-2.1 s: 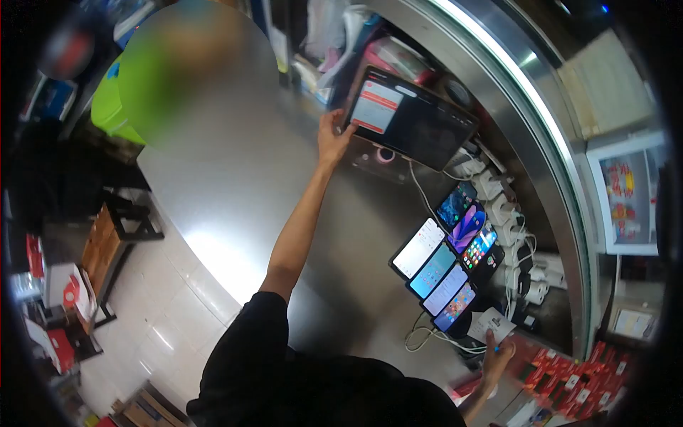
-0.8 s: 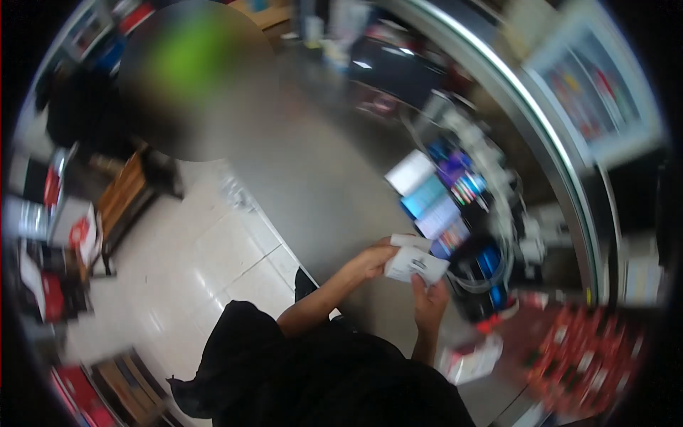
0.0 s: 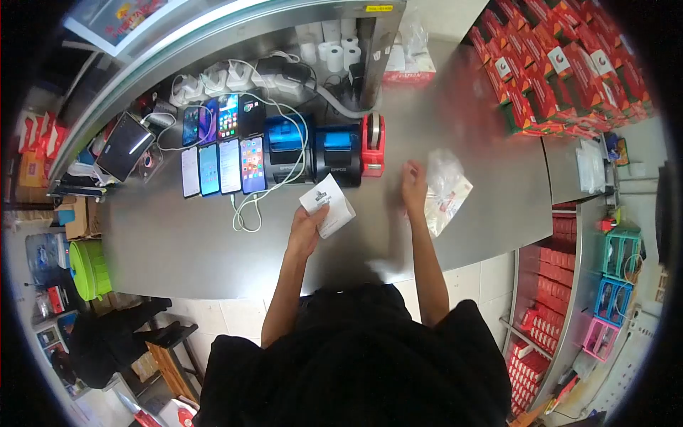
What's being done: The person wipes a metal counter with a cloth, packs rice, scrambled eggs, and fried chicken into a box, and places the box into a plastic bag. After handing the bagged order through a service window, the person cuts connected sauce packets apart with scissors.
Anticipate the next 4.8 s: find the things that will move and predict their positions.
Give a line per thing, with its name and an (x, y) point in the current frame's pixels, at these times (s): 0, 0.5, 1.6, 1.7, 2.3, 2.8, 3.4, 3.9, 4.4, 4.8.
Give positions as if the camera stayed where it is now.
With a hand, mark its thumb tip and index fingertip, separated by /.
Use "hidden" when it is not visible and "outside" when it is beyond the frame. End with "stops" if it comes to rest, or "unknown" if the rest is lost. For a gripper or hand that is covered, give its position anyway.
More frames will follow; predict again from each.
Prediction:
white paper receipt: (329, 206) (339, 194) (300, 217) (309, 207) (477, 176) (464, 183) (474, 174) (435, 93) hidden hidden
food box in clear plastic bag: (445, 195) (445, 195) (445, 195) (445, 195) (445, 195) (444, 198) (466, 176) (444, 99) (536, 147) hidden
left hand: (326, 204)/(327, 195) (337, 194)/(338, 188) (299, 217)/(303, 213) (307, 206)/(309, 201) (469, 169)/(464, 172) (454, 176)/(454, 163) (464, 175)/(467, 156) (421, 111)/(419, 93) (535, 205)/(538, 190) (591, 212)/(593, 200)
right hand: (401, 167)/(401, 168) (379, 174)/(379, 176) (376, 174)/(376, 171) (385, 177)/(384, 174) (487, 198)/(499, 192) (471, 203)/(479, 196) (471, 203)/(485, 199) (512, 290)/(513, 297) (539, 317)/(531, 319) (599, 289)/(594, 290)

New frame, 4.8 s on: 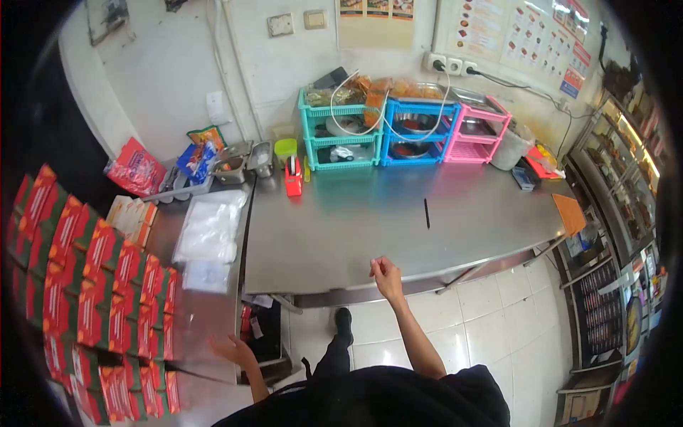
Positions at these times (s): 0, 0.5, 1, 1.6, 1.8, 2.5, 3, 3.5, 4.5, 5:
black-handled scissors: hidden hidden hidden (347, 171) (366, 193) (402, 204) stops
dark gray power bank: (330, 79) (330, 79) (330, 79) (330, 79) (337, 76) (302, 140) (342, 203) stops
white charging cable: (357, 133) (357, 133) (357, 133) (357, 133) (362, 142) (359, 131) (398, 187) (412, 159) stops
strip of orange sauce packets: (375, 101) (375, 101) (375, 101) (375, 101) (375, 101) (375, 101) (375, 101) (375, 101) (377, 98) (346, 63)
long strip of orange sauce packets: hidden (359, 80) (359, 80) (359, 80) (359, 80) (359, 80) (359, 79) (349, 41) (282, 213) (279, 218)
left hand: (228, 331)/(210, 333) (313, 80)/(310, 75) (317, 190)/(314, 191) (308, 97)/(306, 93) (336, 82)/(331, 70) (307, 135)/(289, 127) (348, 211)/(335, 204) (329, 136)/(317, 131) (305, 199)/(288, 188) (339, 95)/(324, 85)
right hand: (374, 261)/(375, 269) (402, 221)/(408, 219) (349, 159)/(352, 156) (349, 177)/(356, 179) (367, 200)/(374, 203) (402, 209)/(409, 211) (366, 83)/(372, 72) outside (374, 104)/(364, 97) (338, 67)/(351, 59)

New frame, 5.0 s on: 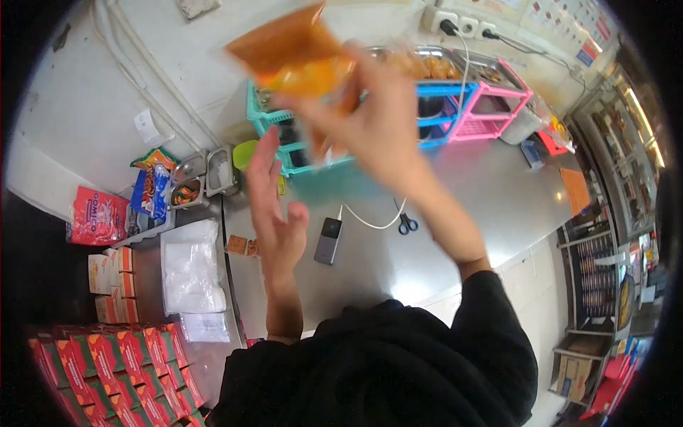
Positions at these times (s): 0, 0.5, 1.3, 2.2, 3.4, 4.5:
black-handled scissors: (406, 221) (406, 221) (428, 263) (443, 270) (445, 239) (478, 204)
strip of orange sauce packets: (309, 75) (315, 287) (367, 267) (407, 270) (414, 280) (428, 252)
left hand: (308, 182)/(271, 143) (303, 281)/(304, 272) (382, 273)/(371, 258) (422, 275)/(410, 255) (421, 269)/(421, 268) (427, 255)/(424, 242)
right hand: (291, 114)/(320, 80) (332, 277)/(332, 255) (432, 271)/(427, 265) (455, 284)/(444, 275) (432, 264)/(432, 247) (464, 222)/(464, 211)

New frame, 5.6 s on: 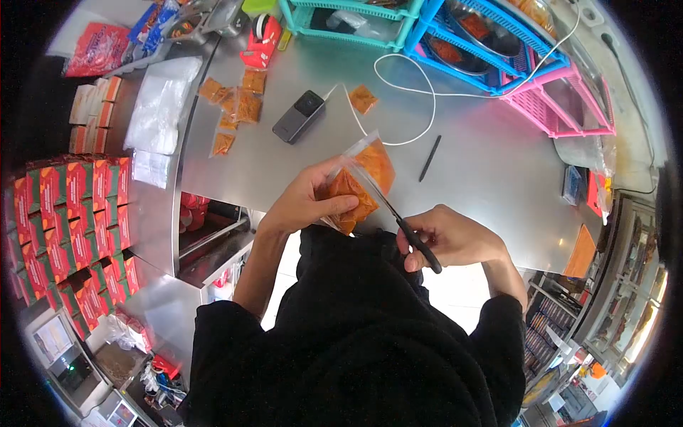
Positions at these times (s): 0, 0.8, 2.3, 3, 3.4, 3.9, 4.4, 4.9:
black-handled scissors: (406, 227) (391, 214) (399, 221) (387, 209) (397, 194) (426, 239) (408, 231) (394, 222)
left hand: (356, 202)/(364, 166) (366, 213)/(374, 172) (352, 204)/(362, 169) (360, 210)/(369, 172) (367, 225)/(377, 194) (353, 197)/(358, 171) (356, 209)/(364, 177) (360, 222)/(370, 190)
right hand: (402, 271)/(410, 253) (381, 245)/(402, 236) (391, 257)/(406, 248) (375, 242)/(391, 228) (384, 213)/(394, 218) (416, 276)/(414, 243) (400, 275)/(414, 254) (384, 264)/(404, 245)

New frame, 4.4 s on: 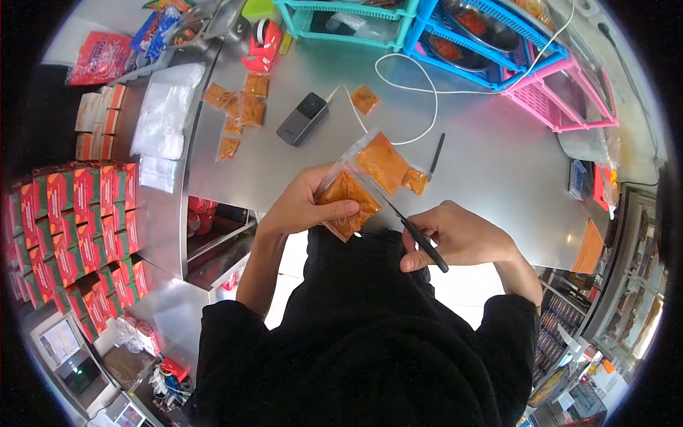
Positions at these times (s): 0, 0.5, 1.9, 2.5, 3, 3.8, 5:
black-handled scissors: (410, 227) (395, 218) (426, 233) (412, 224) (395, 214) (441, 155) (397, 213)
strip of orange sauce packets: (359, 189) (359, 195) (348, 188) (363, 188) (361, 197) (378, 192) (362, 209)
left hand: (357, 206)/(365, 176) (362, 219)/(372, 188) (358, 197)/(363, 166) (363, 210)/(371, 173) (366, 216)/(373, 184) (354, 219)/(366, 194) (370, 216)/(381, 171)
right hand: (402, 271)/(417, 251) (385, 260)/(406, 241) (412, 260)/(414, 234) (404, 262)/(421, 247) (384, 246)/(406, 236) (413, 177)/(420, 187) (383, 237)/(402, 236)

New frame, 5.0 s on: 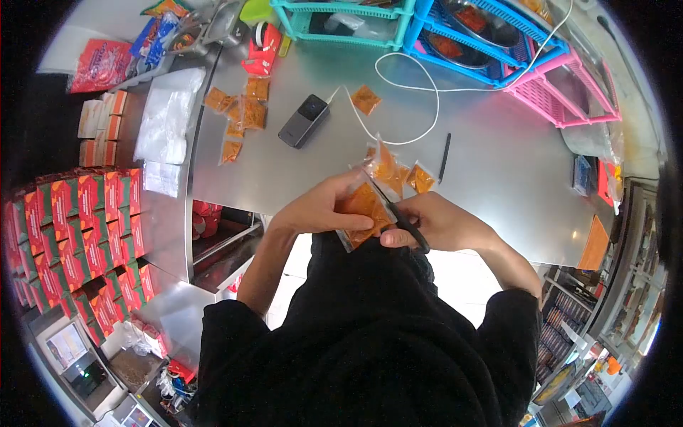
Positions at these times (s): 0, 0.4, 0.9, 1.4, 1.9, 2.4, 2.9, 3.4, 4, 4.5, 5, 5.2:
black-handled scissors: (398, 216) (427, 184) (403, 178) (301, 177) (400, 247) (396, 250) (397, 239) (396, 220) (459, 225) (418, 244) (408, 238) (410, 237)
strip of orange sauce packets: (363, 211) (359, 183) (359, 183) hidden hidden hidden hidden hidden hidden hidden hidden hidden
long strip of orange sauce packets: (240, 112) (240, 112) (225, 119) (248, 184) (316, 212) (336, 222) (346, 218) (360, 236) (351, 213) (367, 201) (369, 209) (369, 212)
left hand: (371, 218)/(382, 173) (336, 161)/(332, 145) (212, 165)/(213, 168) (243, 210)/(240, 186) (323, 218)/(325, 186) (341, 231)/(347, 193) (356, 233)/(364, 196) (378, 239)/(384, 203) (353, 203)/(365, 173) (363, 214)/(374, 184) (366, 222)/(377, 196) (370, 228)/(381, 203)
right hand: (384, 240)/(404, 239) (405, 189)/(419, 197) (372, 189)/(385, 173) (259, 217)/(267, 209) (386, 281)/(396, 256) (384, 294)/(404, 265) (382, 280)/(404, 259) (379, 249)/(399, 247) (442, 254)/(442, 237) (411, 293)/(413, 265) (398, 281)/(415, 265) (395, 278)/(419, 261)

